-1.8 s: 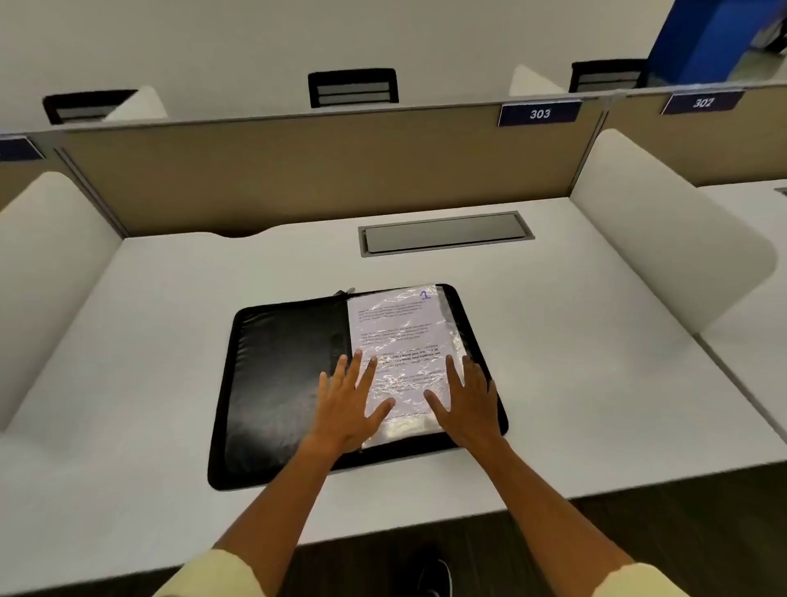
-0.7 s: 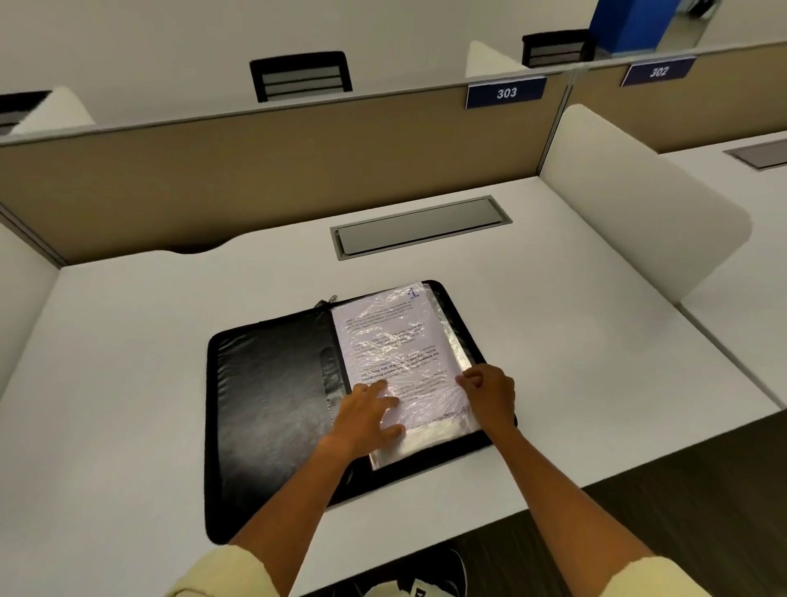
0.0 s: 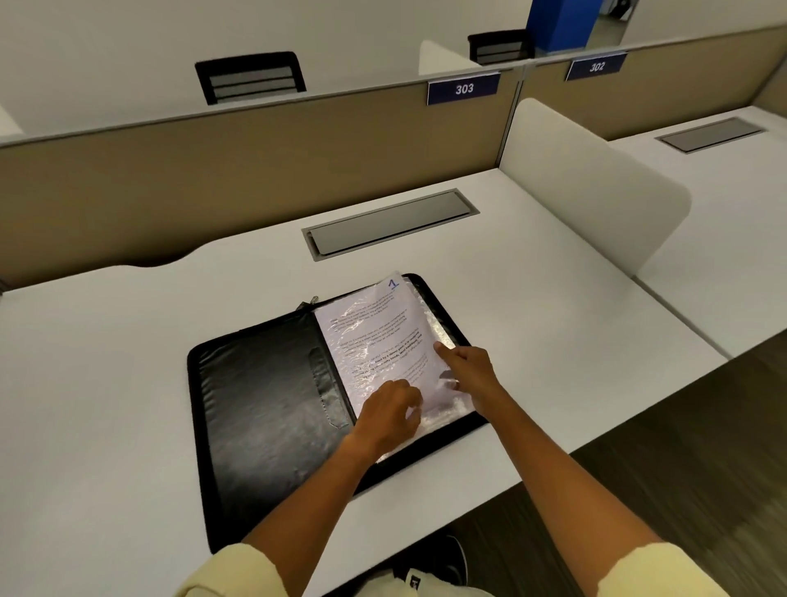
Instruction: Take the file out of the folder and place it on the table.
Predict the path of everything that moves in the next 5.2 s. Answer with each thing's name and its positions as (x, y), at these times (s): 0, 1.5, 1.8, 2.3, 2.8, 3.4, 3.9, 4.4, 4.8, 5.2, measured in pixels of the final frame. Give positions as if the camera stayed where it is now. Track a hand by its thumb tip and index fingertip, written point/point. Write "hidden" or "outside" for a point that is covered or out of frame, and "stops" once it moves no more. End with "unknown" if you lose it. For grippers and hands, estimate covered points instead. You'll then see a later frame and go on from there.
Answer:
printed sheet marked 1: (385, 348) (383, 347) (381, 344) (381, 343) (384, 352) (392, 382) (411, 406) (434, 440) (478, 485) (531, 502)
left hand: (420, 410)/(418, 405) (418, 404)/(415, 407) (416, 404)/(413, 408) (418, 410)/(417, 405) (376, 395)/(373, 361) (385, 391)/(377, 356) (388, 390)/(378, 354) (394, 385)/(382, 350) (413, 388)/(402, 353) (427, 383)/(416, 349)
right hand: (437, 342)/(438, 360) (436, 416)/(436, 407) (414, 405)/(447, 391) (436, 390)/(444, 386) (438, 401)/(440, 405) (444, 430)/(445, 437) (457, 442)/(464, 442) (486, 490)/(491, 475) (556, 534)/(553, 522) (619, 545)/(617, 537)

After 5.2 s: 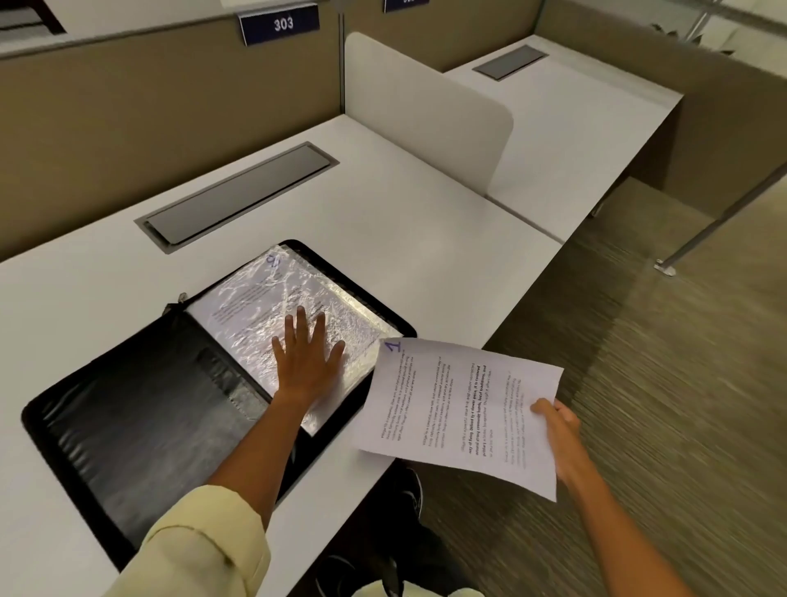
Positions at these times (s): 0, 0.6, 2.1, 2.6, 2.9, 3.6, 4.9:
printed sheet marked 1: (457, 409) (458, 311) (425, 253) stops
clear plastic sleeve: (290, 332) (290, 332) (302, 317) (223, 351) (201, 389) (193, 427) (181, 437)
left hand: (339, 342)/(318, 314) (364, 322)/(333, 295) (291, 294)/(294, 292) (190, 346)/(194, 346) (131, 406)/(131, 402) (156, 468)/(121, 454) (341, 372)/(332, 372)
right hand: (528, 410)/(524, 405) (510, 335)/(513, 330) (422, 283)/(425, 263) (377, 321)/(376, 304) (368, 344)/(371, 327) (380, 331)/(379, 330) (336, 350)/(344, 334)

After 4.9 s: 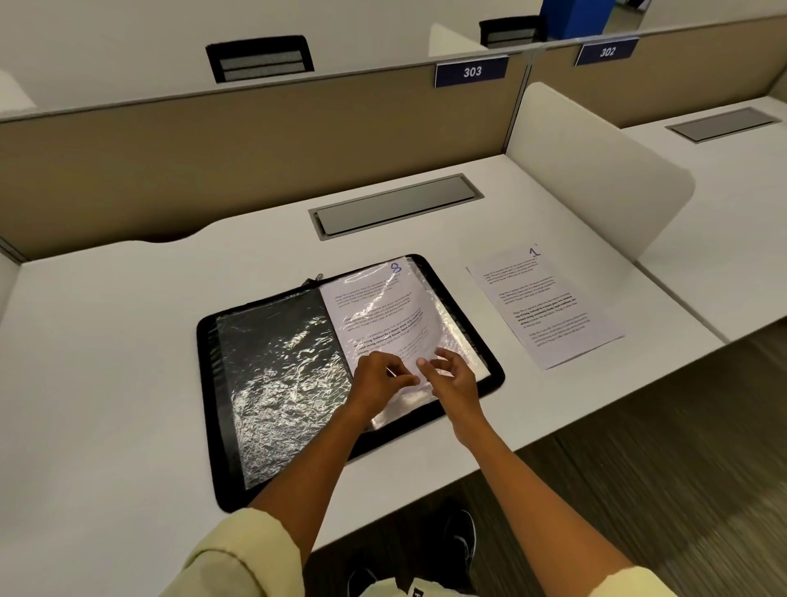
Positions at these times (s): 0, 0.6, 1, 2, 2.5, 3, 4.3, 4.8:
printed sheet marked 8: (386, 324) (386, 325) (386, 324) (390, 325) (401, 346) (406, 359) (476, 457) (536, 471)
left hand: (419, 382)/(411, 379) (414, 368)/(408, 373) (416, 368)/(410, 373) (366, 386)/(362, 358) (375, 386)/(364, 355) (381, 390)/(369, 356) (387, 381)/(368, 356) (411, 378)/(391, 352)
right hand: (420, 360)/(432, 349) (439, 370)/(443, 375) (432, 384)/(437, 368) (428, 386)/(430, 367) (446, 402)/(447, 394) (444, 405)/(477, 402) (565, 517)/(561, 510) (632, 529)/(629, 526)

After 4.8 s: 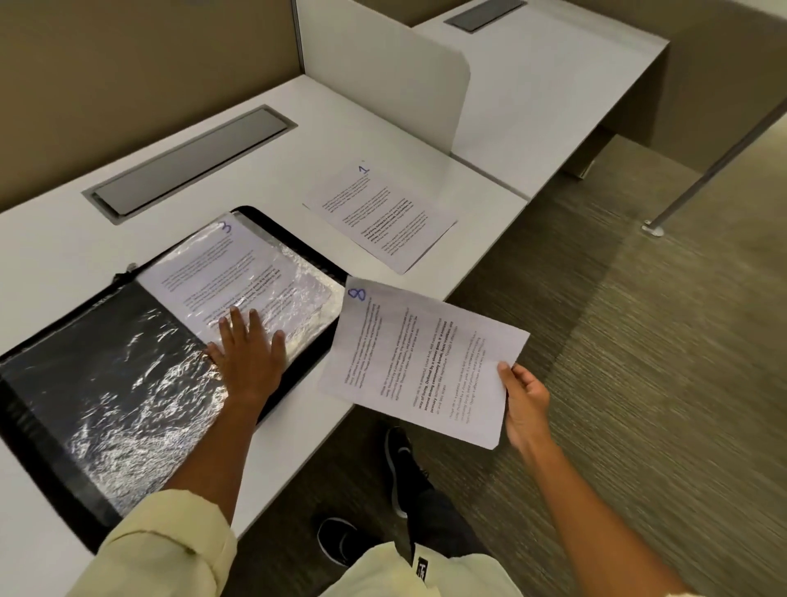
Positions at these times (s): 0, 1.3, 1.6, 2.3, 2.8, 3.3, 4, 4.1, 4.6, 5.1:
printed sheet marked 8: (422, 361) (382, 215) stops
clear plastic sleeve: (243, 299) (243, 299) (243, 299) (252, 291) (175, 313) (125, 391) (105, 395) stops
left hand: (280, 332)/(252, 315) (328, 265)/(279, 251) (328, 275)/(278, 263) (255, 280)/(243, 272) (165, 330)/(184, 336) (100, 416)/(123, 414) (100, 398)/(87, 398) (152, 383)/(131, 374) (256, 355)/(238, 324) (312, 353)/(285, 330)
right hand: (496, 367)/(495, 366) (424, 236)/(424, 231) (437, 233)/(431, 231) (383, 244)/(383, 234) (329, 286)/(330, 274) (329, 306)/(335, 290) (330, 298)/(336, 300) (331, 296)/(336, 300) (330, 294)/(328, 299) (317, 288)/(318, 298)

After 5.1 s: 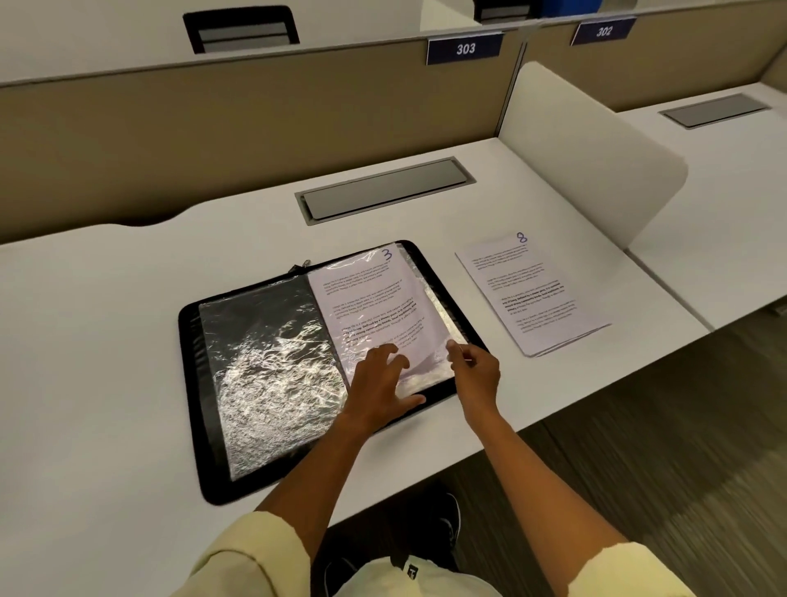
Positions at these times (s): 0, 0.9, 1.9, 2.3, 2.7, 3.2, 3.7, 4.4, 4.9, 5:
printed sheet marked 3: (378, 313) (376, 312) (377, 309) (373, 306) (375, 312) (378, 316) (386, 336) (389, 336) (402, 358) (408, 365)
left hand: (423, 402)/(406, 369) (418, 378)/(406, 378) (418, 363)/(408, 372) (417, 363)/(410, 369) (396, 365)/(390, 354) (357, 380)/(345, 354) (357, 382)/(350, 351) (355, 399)/(353, 368) stops
right hand: (451, 343)/(447, 353) (424, 363)/(431, 357) (421, 378)/(432, 362) (417, 371)/(435, 354) (422, 368)/(428, 350) (420, 380)/(425, 367) (442, 404)/(447, 401) (420, 394)/(432, 395) (437, 419)/(435, 424) (443, 425)/(442, 428)

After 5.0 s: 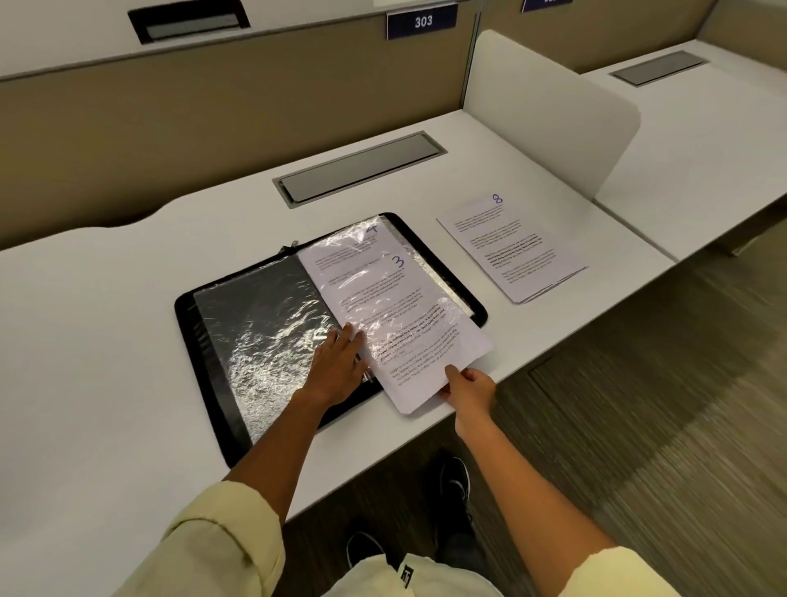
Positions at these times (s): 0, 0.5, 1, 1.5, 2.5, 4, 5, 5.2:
printed sheet marked 3: (406, 327) (406, 329) (425, 352) (470, 374) (556, 291) (516, 239) stops
clear plastic sleeve: (380, 293) (379, 294) (378, 296) (380, 297) (384, 282) (386, 287) (304, 291) (280, 311)
left hand: (364, 356)/(358, 328) (360, 365)/(353, 334) (374, 362)/(361, 328) (407, 352)/(391, 319) (442, 299)/(419, 275) (430, 280)/(414, 282) (309, 300)/(293, 285) (279, 318)/(252, 303)
right hand: (447, 372)/(447, 375) (446, 376)/(451, 372) (478, 397)/(478, 393) (535, 414)/(531, 412) (599, 340)/(602, 340) (562, 280)/(553, 283) (443, 308)/(451, 303) (443, 311)/(452, 304)

